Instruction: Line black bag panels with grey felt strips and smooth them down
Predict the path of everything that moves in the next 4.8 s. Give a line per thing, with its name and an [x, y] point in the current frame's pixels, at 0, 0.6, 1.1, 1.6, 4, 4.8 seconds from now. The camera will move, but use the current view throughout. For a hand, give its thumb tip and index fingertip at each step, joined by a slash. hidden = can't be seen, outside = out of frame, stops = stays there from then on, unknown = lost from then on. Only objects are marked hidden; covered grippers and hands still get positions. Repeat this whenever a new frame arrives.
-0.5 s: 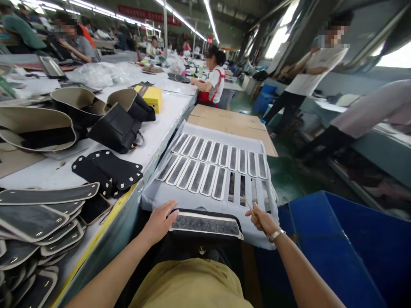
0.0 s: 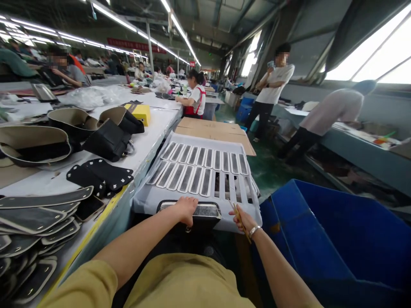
black bag with grey felt strip: [191, 216] [205, 226] [178, 208] [187, 213] [178, 220] [174, 219]
yellow plastic scraper: [239, 216] [230, 223] [194, 229] [217, 233] hidden [217, 224]
left hand: [190, 228]/[197, 204] [187, 225]/[204, 214] [179, 190]/[185, 183] [194, 213]/[179, 193] [204, 235]/[208, 213] [201, 240]/[205, 206]
right hand: [236, 203]/[229, 212] [226, 209]/[219, 217] [195, 217]/[182, 221] [220, 227]/[210, 239] unknown

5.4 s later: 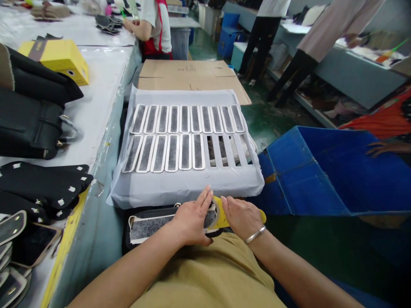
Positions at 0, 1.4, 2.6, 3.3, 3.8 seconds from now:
black bag with grey felt strip: [168, 225] [171, 233] [171, 230] stops
yellow plastic scraper: [222, 213] [229, 219] [229, 199] [212, 180] [202, 178]
left hand: [208, 241]/[213, 192] [213, 240]/[212, 207] [216, 245]/[212, 212] [214, 238]/[208, 208] [214, 237]/[205, 206]
right hand: [224, 199]/[228, 208] [222, 206]/[229, 210] [231, 190]/[226, 204] [207, 185]/[192, 179] [199, 183]/[188, 188]

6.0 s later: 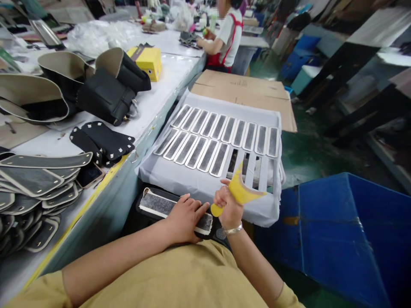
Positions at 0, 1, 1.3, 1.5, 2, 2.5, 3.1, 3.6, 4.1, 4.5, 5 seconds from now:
black bag with grey felt strip: [170, 210] [170, 213] [171, 226] [164, 218] [167, 217] [165, 214] [164, 209] [163, 209] [165, 207] [172, 208] [161, 200]
yellow plastic scraper: [239, 192] [231, 201] [208, 200] [191, 206] [170, 200] [156, 191] [155, 189] [153, 189] [153, 183] [158, 187] [159, 181]
left hand: [202, 240]/[211, 206] [202, 251]/[205, 214] [157, 219]/[166, 201] [143, 178]/[156, 191] [129, 183]/[153, 189] [139, 188]/[154, 189] [129, 183]/[150, 179] [125, 182]/[153, 181] [131, 185]/[152, 185] stops
right hand: [225, 190]/[224, 186] [216, 196]/[216, 192] [206, 205]/[208, 194] [188, 197]/[191, 200] [166, 188]/[175, 195] [150, 181]/[161, 185] [149, 180]/[160, 184] [145, 180]/[157, 183] [145, 175]/[155, 183] [156, 194]/[161, 199] unknown

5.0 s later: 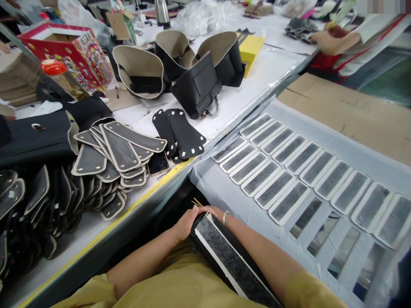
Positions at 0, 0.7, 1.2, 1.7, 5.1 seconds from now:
black bag with grey felt strip: [231, 259] [233, 262] [229, 263] [227, 259] [205, 260]
yellow plastic scraper: [217, 205] [221, 196] [220, 224] [215, 220] [204, 206]
left hand: [198, 205]/[216, 216] [194, 200]/[217, 213] [191, 192]/[216, 204] [201, 198]/[209, 207] [200, 216]/[208, 215]

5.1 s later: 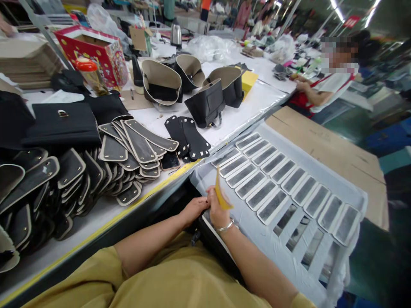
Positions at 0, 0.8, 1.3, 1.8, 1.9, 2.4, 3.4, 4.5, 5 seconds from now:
black bag with grey felt strip: [215, 240] [241, 262] [238, 252] [237, 255] [236, 253] [240, 256] [251, 255] [247, 255] [237, 251]
yellow plastic scraper: [220, 193] [318, 300] [302, 266] [303, 273] stops
left hand: [211, 205]/[216, 205] [235, 280]/[253, 242] outside/[282, 284] outside/[284, 289] outside/[286, 291] [235, 272]/[245, 230] [241, 266]/[249, 232] [243, 273]/[254, 238] [204, 232]/[212, 207]
right hand: [209, 190]/[205, 192] [310, 293]/[313, 304] [301, 272]/[307, 271] outside/[277, 281] [281, 302]/[279, 277] [288, 273]/[265, 254] unknown

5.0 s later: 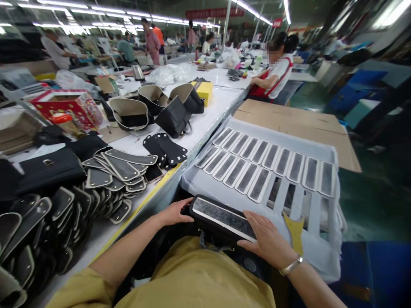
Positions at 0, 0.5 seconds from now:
black bag with grey felt strip: [222, 224] [212, 217]
left hand: [191, 219]/[195, 197] [189, 231]/[190, 206]
right hand: [240, 238]/[241, 212] [220, 221]/[219, 201]

